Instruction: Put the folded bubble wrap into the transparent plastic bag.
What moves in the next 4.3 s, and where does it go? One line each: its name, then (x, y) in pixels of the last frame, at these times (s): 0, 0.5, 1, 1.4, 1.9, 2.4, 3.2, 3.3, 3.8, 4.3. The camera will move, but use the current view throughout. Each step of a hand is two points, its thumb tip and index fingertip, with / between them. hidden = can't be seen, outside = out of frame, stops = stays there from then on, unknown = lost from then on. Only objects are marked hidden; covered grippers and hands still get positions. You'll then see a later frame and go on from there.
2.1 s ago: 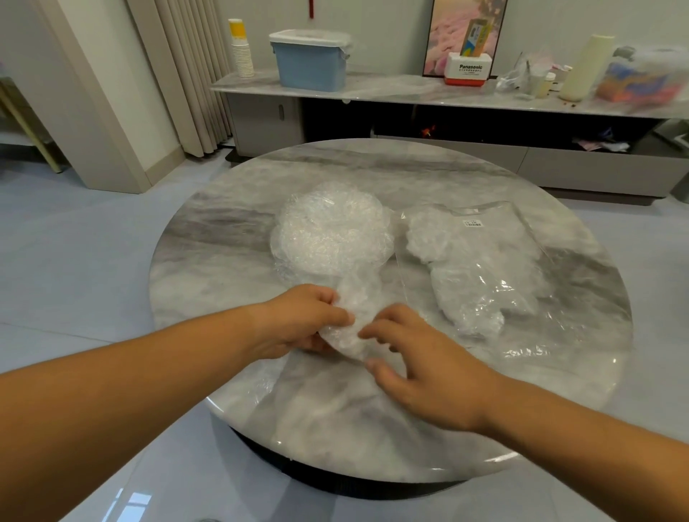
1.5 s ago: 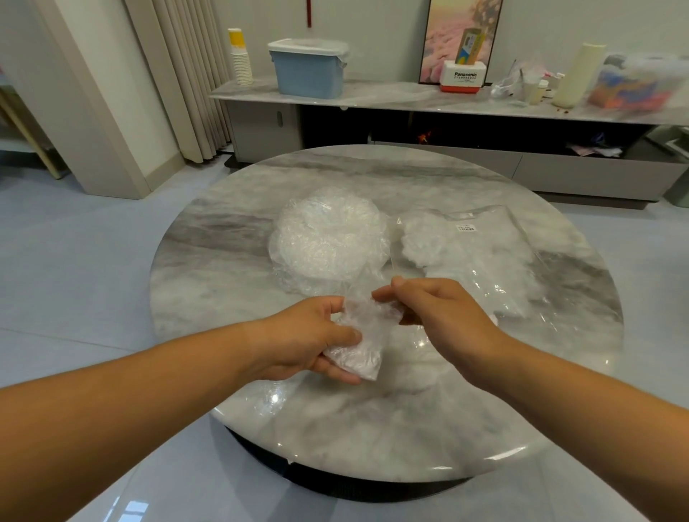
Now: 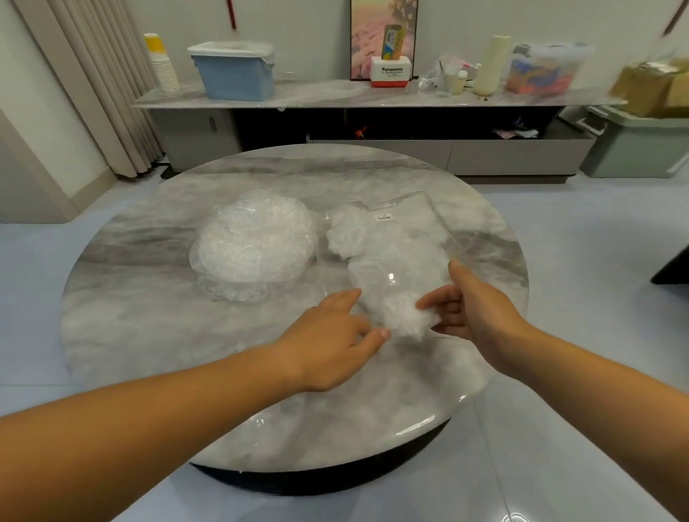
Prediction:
clear plastic bag with label: (395, 264) (396, 266) (391, 257) (388, 250) (390, 252) (393, 258) (400, 258) stops
small piece of bubble wrap: (407, 316) (389, 324) (353, 290) (342, 270) hidden hidden hidden hidden hidden hidden
left hand: (386, 328)/(375, 350) (380, 375)/(353, 306) (370, 403)/(352, 336) (368, 397)/(351, 335) (364, 397)/(351, 335) (365, 402)/(359, 338) (272, 292)/(266, 271) (280, 292)/(278, 270) (291, 305)/(289, 276) (268, 353)/(277, 318)
right hand: (448, 261)/(417, 309) (417, 276)/(394, 320) (400, 249)/(357, 291) (383, 237)/(351, 273) (385, 225)/(368, 260) (412, 252)/(406, 269) (326, 292)/(335, 306) (303, 299)/(312, 297) (295, 308)/(304, 308) (287, 351)/(283, 329)

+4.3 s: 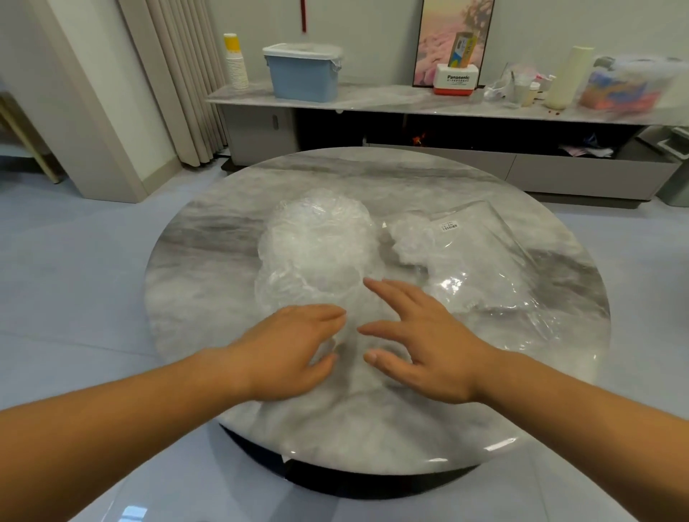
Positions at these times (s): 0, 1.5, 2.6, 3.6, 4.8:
small piece of bubble wrap: (310, 296) (316, 339) (289, 350) (282, 355) (326, 350)
left hand: (344, 351)/(349, 317) (309, 351)/(277, 298) (295, 370)/(288, 320) (285, 349)/(272, 350) (319, 332)/(306, 324)
right hand: (368, 352)/(356, 329) (320, 299)/(323, 302) (318, 395)/(310, 366) (292, 393)/(291, 371) (330, 405)/(337, 398)

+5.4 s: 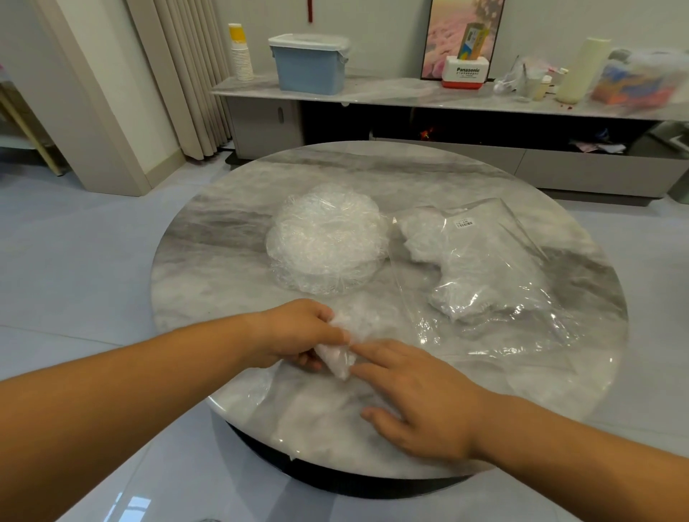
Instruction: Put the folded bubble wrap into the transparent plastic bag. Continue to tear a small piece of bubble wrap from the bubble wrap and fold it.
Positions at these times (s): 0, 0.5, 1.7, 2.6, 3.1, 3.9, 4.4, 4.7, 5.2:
small piece of bubble wrap: (344, 341) (359, 319) (339, 342) (444, 325) (518, 332) (450, 307) (442, 286) hidden hidden
left hand: (352, 339)/(345, 344) (363, 321)/(377, 302) (359, 300)/(374, 332) (443, 322)/(461, 300) (483, 332)/(463, 348) (454, 428)/(437, 347) (447, 418)/(433, 347) (447, 416)/(438, 350) (358, 295)/(348, 276)
right hand: (362, 409)/(342, 367) (414, 263)/(382, 286) (363, 386)/(350, 358) (497, 294)/(461, 325) (568, 276)/(531, 325) (488, 271)/(438, 314) (478, 258)/(450, 286) (507, 284)/(488, 300) (447, 290)/(441, 313)

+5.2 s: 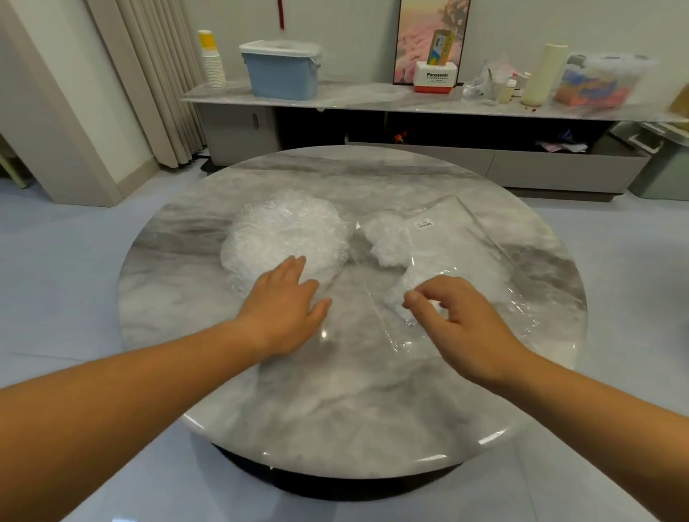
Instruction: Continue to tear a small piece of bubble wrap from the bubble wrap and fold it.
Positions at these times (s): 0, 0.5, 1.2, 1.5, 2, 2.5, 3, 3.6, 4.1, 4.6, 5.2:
small piece of bubble wrap: hidden hidden (291, 306) (302, 333) (306, 338) (308, 336) (305, 341) (289, 366) (289, 359) (318, 361) (324, 366)
left hand: (329, 298)/(320, 280) (310, 292)/(303, 275) (296, 382)/(301, 358) (288, 412)/(299, 370) (291, 349)/(255, 366) (295, 340)/(264, 302) (293, 337)/(262, 300) (295, 353)/(271, 340) (288, 333)/(270, 343) (286, 360)/(309, 344) (319, 356)/(305, 337)
right hand: (409, 290)/(406, 312) (349, 317)/(348, 327) (334, 394)/(329, 367) (332, 400)/(323, 388) (327, 359)/(326, 359) (314, 307)/(317, 304) (302, 313)/(299, 323) (301, 411)/(297, 392) (293, 421)/(292, 386) (321, 423)/(329, 409) (328, 436)/(323, 409)

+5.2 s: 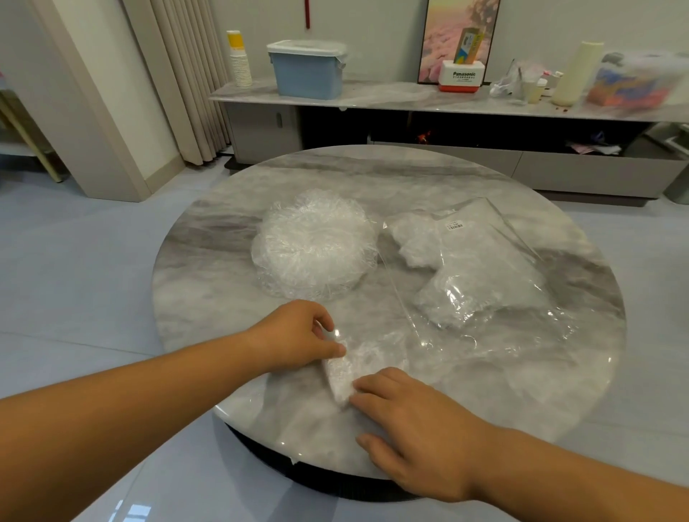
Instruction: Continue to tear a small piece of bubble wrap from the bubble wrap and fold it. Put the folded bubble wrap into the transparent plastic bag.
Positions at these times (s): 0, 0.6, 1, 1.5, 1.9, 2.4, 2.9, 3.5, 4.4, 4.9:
small piece of bubble wrap: (354, 365) (352, 327) (371, 334) (365, 338) (358, 341) (399, 313) (516, 335) (477, 324) hidden hidden
left hand: (348, 355)/(334, 335) (354, 333)/(362, 324) (374, 346)/(390, 318) (367, 345)/(383, 337) (369, 319)/(388, 335) (397, 325)/(410, 285) (481, 374)/(466, 354) (477, 407)/(453, 324) (457, 433)/(443, 357) (447, 428)/(448, 359)
right hand: (361, 435)/(353, 408) (371, 366)/(357, 338) (403, 285)/(376, 307) (392, 321)/(364, 313) (382, 373)/(366, 345) (437, 287)/(410, 317) (569, 277)/(532, 329) (524, 289)/(473, 325) (484, 256)/(440, 285) (496, 270)/(471, 297)

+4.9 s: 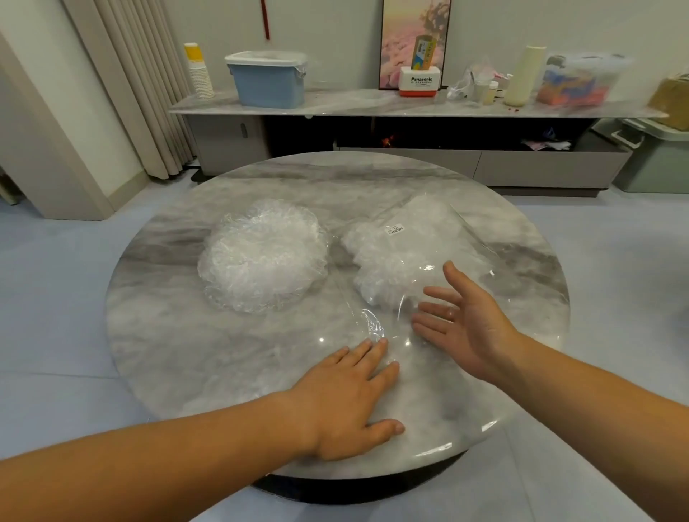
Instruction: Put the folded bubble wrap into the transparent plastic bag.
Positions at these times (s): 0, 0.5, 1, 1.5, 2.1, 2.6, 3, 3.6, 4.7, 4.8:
small piece of bubble wrap: hidden hidden hidden (279, 281) (298, 344) (305, 339) (296, 337) (297, 341) (275, 366) (271, 367)
left hand: (400, 422)/(402, 356) (322, 311)/(313, 286) (294, 303)/(286, 279) (299, 340)/(298, 295) (287, 428)/(310, 387) (288, 368)/(277, 346) (282, 345)/(266, 319) (285, 343)/(250, 303) (273, 358)/(239, 358) (272, 357)/(244, 359)
right hand: (439, 266)/(422, 293) (400, 294)/(414, 313) (329, 353)/(331, 325) (350, 342)/(358, 318) (332, 423)/(317, 396) (325, 362)/(315, 349) (308, 363)/(315, 360) (300, 294)/(303, 315) (309, 412)/(295, 377) (307, 402)/(293, 363)

